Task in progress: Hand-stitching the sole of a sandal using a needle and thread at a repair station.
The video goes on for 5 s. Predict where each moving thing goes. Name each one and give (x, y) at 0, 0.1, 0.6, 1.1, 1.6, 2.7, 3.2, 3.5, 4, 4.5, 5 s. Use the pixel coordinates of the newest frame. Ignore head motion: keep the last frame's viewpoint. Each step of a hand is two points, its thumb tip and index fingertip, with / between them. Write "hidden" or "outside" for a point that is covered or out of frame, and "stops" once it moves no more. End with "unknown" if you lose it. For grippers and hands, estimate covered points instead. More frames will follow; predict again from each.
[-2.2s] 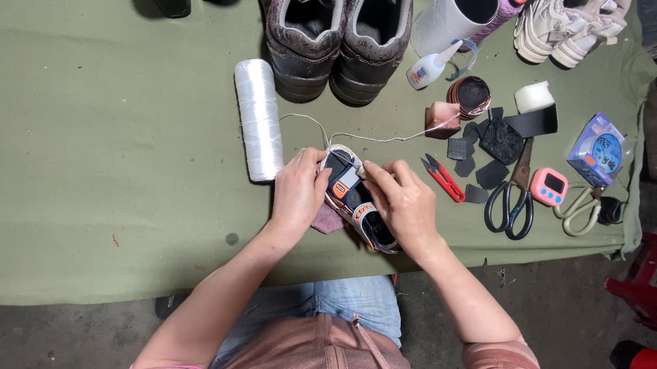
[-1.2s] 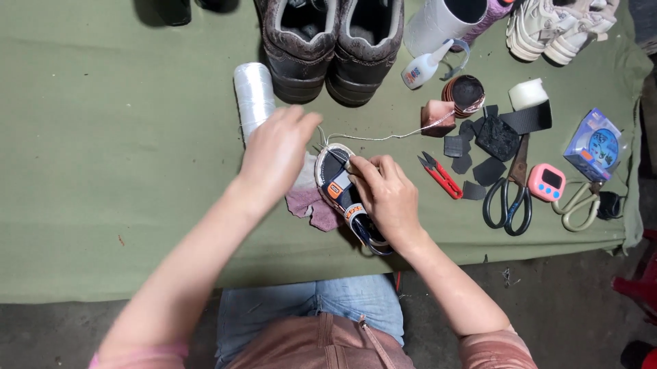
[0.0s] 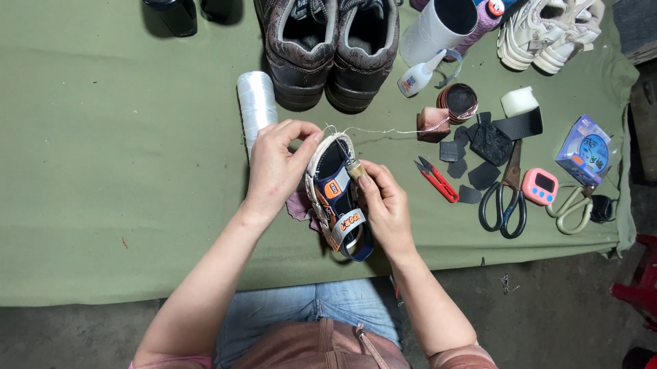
child's navy and orange sandal: (339, 197) (339, 197) (338, 197) (337, 201) (337, 203) (340, 209) (349, 188) (347, 187) (347, 189) (350, 199) (346, 208)
wooden-handled stitching awl: (355, 170) (355, 170) (354, 174) (358, 180) (358, 183) (376, 198) (384, 215) (396, 217) (396, 181) (397, 175) (397, 175)
white stitching thread: (347, 129) (347, 129) (354, 135) (354, 135) (354, 135) (354, 135) (354, 135) (354, 135) (354, 135) (347, 129) (333, 137)
left hand: (320, 136)/(323, 138) (319, 136)/(323, 138) (325, 151)/(308, 116) (328, 149)/(327, 130) (325, 149)/(328, 130) (341, 154)/(335, 133) (327, 130)/(329, 117) (322, 137)/(322, 118) (324, 140)/(322, 119) (332, 158)/(324, 127) (335, 163)/(326, 128)
right hand: (364, 174)/(355, 161) (362, 176)/(354, 161) (359, 181)/(354, 164) (353, 188)/(364, 168) (353, 191)/(364, 175) (372, 206)/(383, 192) (375, 224)/(387, 209) (391, 223)/(400, 206) (395, 186)/(403, 169) (357, 162)/(357, 156) (340, 153)/(341, 154)

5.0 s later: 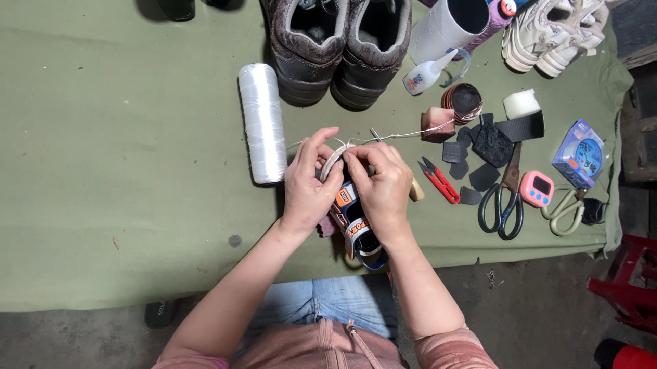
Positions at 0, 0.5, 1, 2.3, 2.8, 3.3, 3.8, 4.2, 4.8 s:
child's navy and orange sandal: (351, 210) (352, 208) (355, 225) (348, 226) stops
wooden-handled stitching awl: (410, 182) (410, 182) (410, 182) (410, 182) (410, 182) (410, 182) (425, 173) (378, 204) (377, 203)
white stitching thread: (353, 142) (353, 141) (352, 161) (351, 160) (352, 177) (357, 168) (365, 150) stops
left hand: (340, 163)/(334, 128) (337, 160)/(329, 128) (339, 161)/(347, 158) (320, 122)/(328, 123) (327, 126)/(332, 127) (318, 130)/(326, 107) (320, 188)/(315, 163) (321, 186)/(314, 176) (322, 185)/(316, 176)
right hand: (347, 154)/(348, 155) (353, 155)/(354, 158) (356, 157)/(358, 140) (360, 164)/(364, 169) (355, 180)/(351, 176) (377, 168)/(374, 157) (426, 192)/(431, 181) (383, 215)/(380, 198) (382, 210)/(379, 196)

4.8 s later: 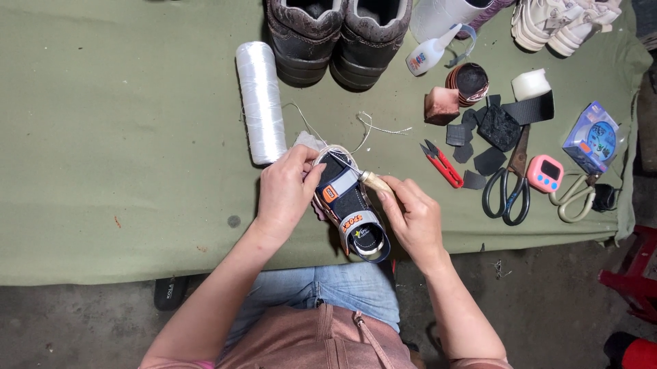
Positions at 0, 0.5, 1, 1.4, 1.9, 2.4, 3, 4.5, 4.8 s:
child's navy and orange sandal: (349, 203) (350, 201) (333, 212) (355, 199) (352, 201) (342, 201) (318, 206) (305, 208) (305, 208)
wooden-handled stitching awl: (374, 182) (367, 178) (337, 181) (374, 167) (360, 165) (359, 176) (345, 188) (323, 197) (326, 199)
white stitching thread: (364, 131) (364, 131) (364, 131) (328, 134) (327, 133) (330, 135) (326, 132) (327, 146) (328, 146)
left hand: (321, 168)/(315, 158) (322, 166)/(316, 160) (306, 177)/(303, 172) (307, 124)/(313, 115) (312, 129)/(308, 128) (326, 139)/(320, 138) (310, 119)/(316, 126) (312, 123)/(314, 132) (317, 125)/(317, 125)
right hand: (381, 192)/(378, 178) (376, 188)/(373, 175) (344, 191)/(342, 180) (387, 199)/(402, 169) (353, 176)/(361, 159) (356, 178)/(359, 160) (346, 187)/(345, 168) (314, 198)/(326, 181) (317, 199)/(327, 183)

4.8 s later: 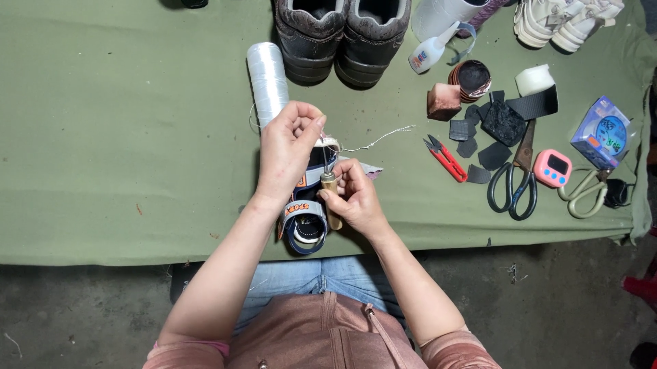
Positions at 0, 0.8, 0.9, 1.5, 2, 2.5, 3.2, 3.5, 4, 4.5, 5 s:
child's navy and orange sandal: (310, 198) (310, 196) (314, 197) (309, 203) (316, 202) (334, 200) (331, 201) stops
wooden-handled stitching awl: (330, 189) (337, 198) (337, 198) (338, 202) (346, 217) (430, 172) (438, 179) stops
white stitching thread: (331, 138) (326, 130) (341, 145) (341, 145) (338, 145) (354, 148) (339, 149) (336, 146) (340, 150) (337, 146) (335, 140)
left hand: (320, 119)/(321, 118) (313, 119)/(310, 107) (312, 125)/(302, 103) (307, 149)/(307, 149) (303, 147)/(304, 147) (317, 152)/(311, 139) (323, 149)/(329, 144) (329, 149)/(333, 146) (324, 153)/(320, 157) (324, 153)/(325, 151) (322, 149)/(330, 147)
right hand: (322, 191)/(332, 176) (326, 201)/(348, 192) (328, 196)/(349, 188) (326, 199)/(345, 189) (334, 215)/(346, 194) (415, 171)/(434, 143) (354, 145)/(341, 143) (347, 142)/(332, 146) (356, 146)/(351, 149) (340, 142)/(331, 150) (347, 129)/(332, 135)

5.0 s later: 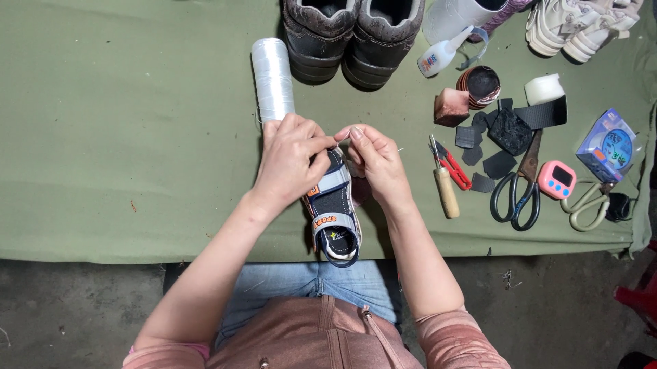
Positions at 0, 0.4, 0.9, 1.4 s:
white stitching thread: (340, 140) (340, 135) (328, 127) (386, 96)
left hand: (326, 149)/(335, 147) (323, 150)/(323, 149) (320, 108)/(326, 103) (306, 151)/(313, 123)
right hand: (353, 129)/(337, 134) (356, 123)/(339, 124) (329, 147)/(335, 129) (394, 110)/(376, 131)

